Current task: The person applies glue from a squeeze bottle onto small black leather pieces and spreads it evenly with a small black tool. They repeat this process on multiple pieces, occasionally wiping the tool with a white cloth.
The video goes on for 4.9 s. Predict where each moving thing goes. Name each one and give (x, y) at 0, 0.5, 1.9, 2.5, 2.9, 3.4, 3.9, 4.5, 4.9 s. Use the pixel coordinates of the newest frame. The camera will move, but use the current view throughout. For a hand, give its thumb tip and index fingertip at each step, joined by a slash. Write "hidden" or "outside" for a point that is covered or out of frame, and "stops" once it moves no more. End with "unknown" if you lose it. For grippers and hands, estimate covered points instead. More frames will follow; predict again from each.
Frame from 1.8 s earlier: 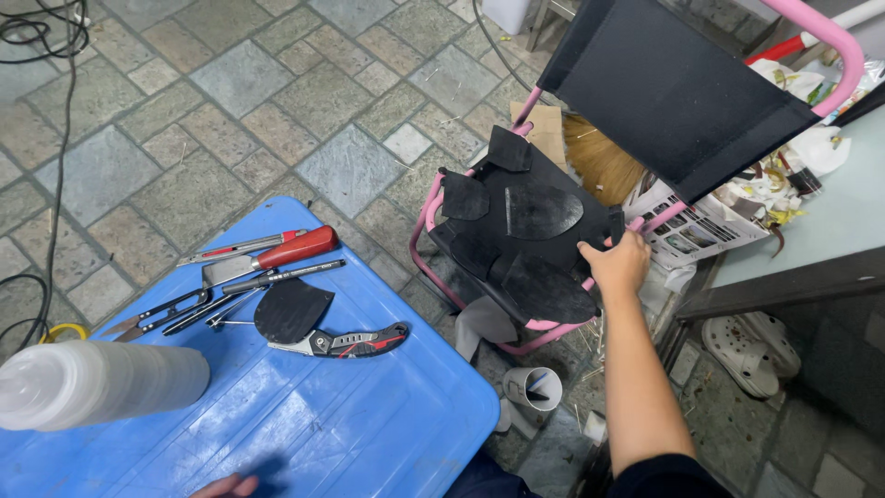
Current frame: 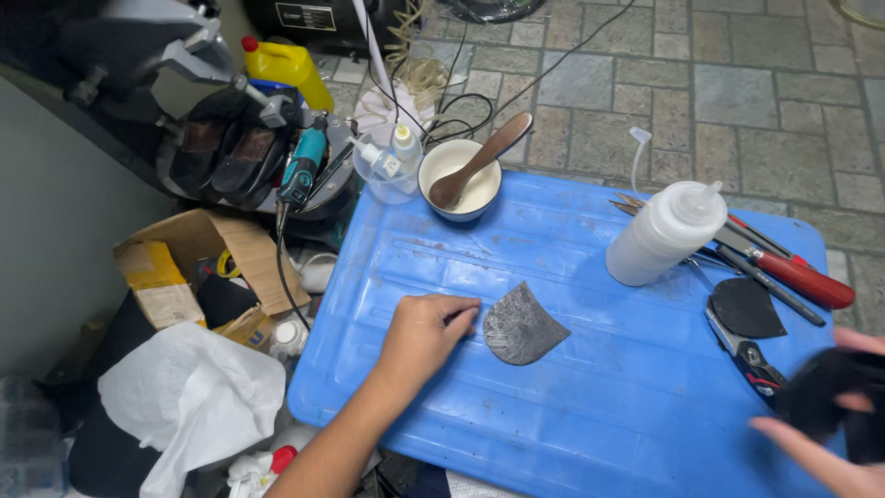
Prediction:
translucent glue squeeze bottle: (664, 234) (664, 234) (664, 234) (663, 232) (629, 288) (565, 331) (554, 343) (567, 329) (564, 329)
black leather heel piece: hidden (580, 353) (514, 329) stops
grey glue-coated heel piece: (523, 326) (502, 320) (460, 340) (428, 315) stops
small black spreading brush: hidden (613, 325) (667, 317) (645, 291) (609, 361) (609, 341) (612, 354) (625, 342) (622, 340)
white wiping cloth: (481, 488) (481, 488) (481, 488) (481, 488) (481, 488) outside (477, 470) (461, 478) (460, 467)
left hand: (474, 311)/(476, 302) (486, 329)/(470, 281) (496, 291)/(498, 281) (501, 292)/(500, 285) (400, 462)/(361, 480) (434, 483)/(430, 491) (469, 419)/(452, 385) (426, 387)/(422, 375) (457, 397)/(449, 378)

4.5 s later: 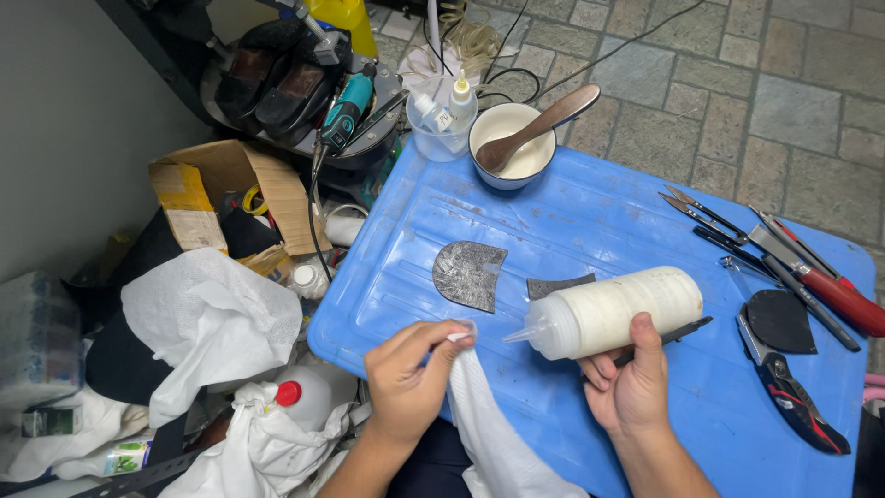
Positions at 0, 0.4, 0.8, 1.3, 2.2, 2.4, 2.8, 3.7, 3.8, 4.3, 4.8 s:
translucent glue squeeze bottle: (614, 313) (610, 313) (639, 303) (690, 293) (710, 270) (689, 264) (676, 259) (707, 273) (708, 276) (680, 291) (673, 272)
small black spreading brush: (672, 336) (668, 335) (695, 330) (707, 338) (758, 304) (737, 305) (723, 303) (768, 323) (767, 326) (730, 342) (719, 322)
white wiping cloth: (495, 429) (491, 419) (473, 450) (481, 454) (539, 454) stops
left hand: (466, 339)/(465, 326) (494, 355)/(490, 335) (497, 413)/(492, 394) outside/(518, 493) (501, 405)/(503, 363) (526, 317)/(539, 259) (525, 305)/(534, 268) (526, 303)/(535, 273) (526, 304)/(535, 272) (521, 293)/(532, 272) (514, 282)/(528, 267)
right hand: (646, 315)/(606, 314) (647, 315)/(603, 311) (691, 305)/(634, 299) (760, 297)/(693, 279) (714, 281)/(691, 260) (667, 281)/(683, 249) (652, 278)/(682, 242) (682, 291)/(714, 261) (680, 296)/(714, 265) (651, 313)/(680, 274) (646, 292)/(684, 256)

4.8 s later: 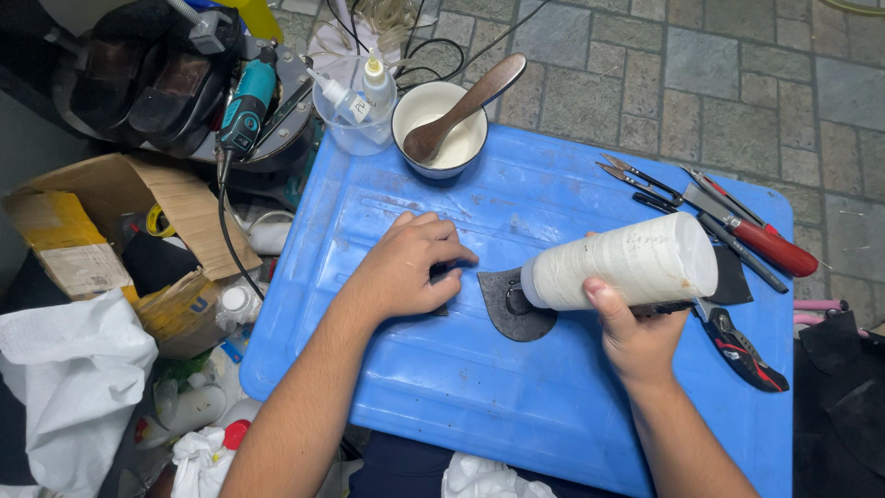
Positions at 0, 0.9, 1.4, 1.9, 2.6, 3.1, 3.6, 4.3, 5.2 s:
translucent glue squeeze bottle: (618, 266) (666, 258) (648, 188) (651, 176) stops
small black spreading brush: (661, 308) (713, 280) (617, 244) (627, 301) (645, 296) (577, 278) (585, 271) (593, 272) (623, 283)
left hand: (457, 283)/(470, 264) (510, 350)/(500, 264) (495, 353)/(507, 268) (490, 349)/(505, 268) (488, 354)/(505, 274) (493, 355)/(506, 274) (492, 356)/(504, 274) (495, 355)/(498, 269) (534, 361)/(480, 295)
right hand: (591, 283)/(624, 241) (695, 248)/(658, 245) (663, 191)/(587, 189) (613, 324)/(613, 303) (633, 299)/(657, 278) (566, 282)/(568, 276) (575, 266)/(580, 272) (586, 271)/(590, 270) (599, 279)/(602, 284)

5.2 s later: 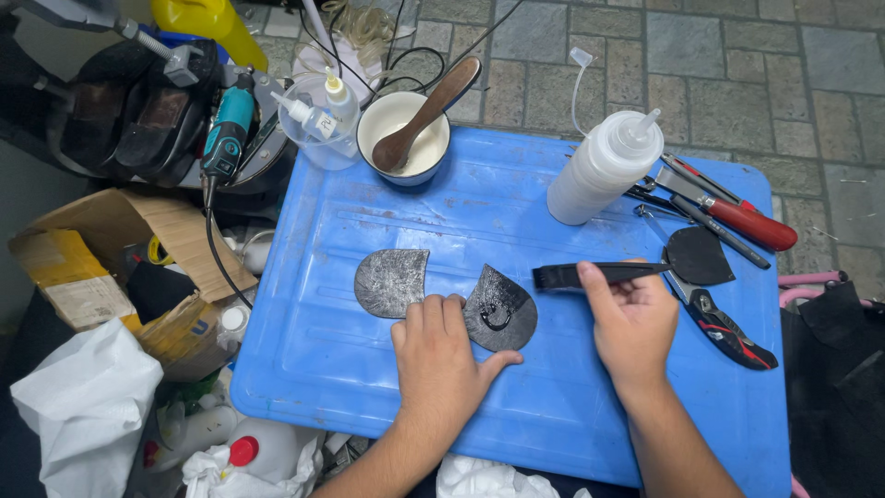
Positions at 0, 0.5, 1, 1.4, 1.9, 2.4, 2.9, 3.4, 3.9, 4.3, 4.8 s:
black leather heel piece: (499, 311) (496, 313) (498, 315) (491, 316) (493, 317) (495, 328) (498, 328) (513, 323) (520, 322) (520, 317) (505, 321)
small black spreading brush: (600, 274) (578, 279) (561, 283) (582, 271) (567, 281) (580, 289) (595, 284) (580, 276) (561, 294) (618, 278) (580, 293)
left hand: (520, 362)/(459, 302) (520, 365)/(439, 273) (483, 364)/(465, 273) (491, 364)/(446, 285) (515, 362)/(444, 310) (519, 395)/(440, 334) (487, 364)/(486, 258) (521, 363)/(476, 280) (535, 356)/(480, 287) (546, 341)/(463, 282) (491, 381)/(485, 241)
right hand: (576, 272)/(581, 278) (560, 283)/(567, 286) (564, 276)/(570, 278) (559, 275)/(564, 276) (560, 279)/(566, 280) (573, 284)/(578, 284) (571, 283)/(577, 289) (559, 277)/(564, 278) (561, 286)/(568, 288) (593, 274)/(601, 274) (568, 291)/(573, 294)

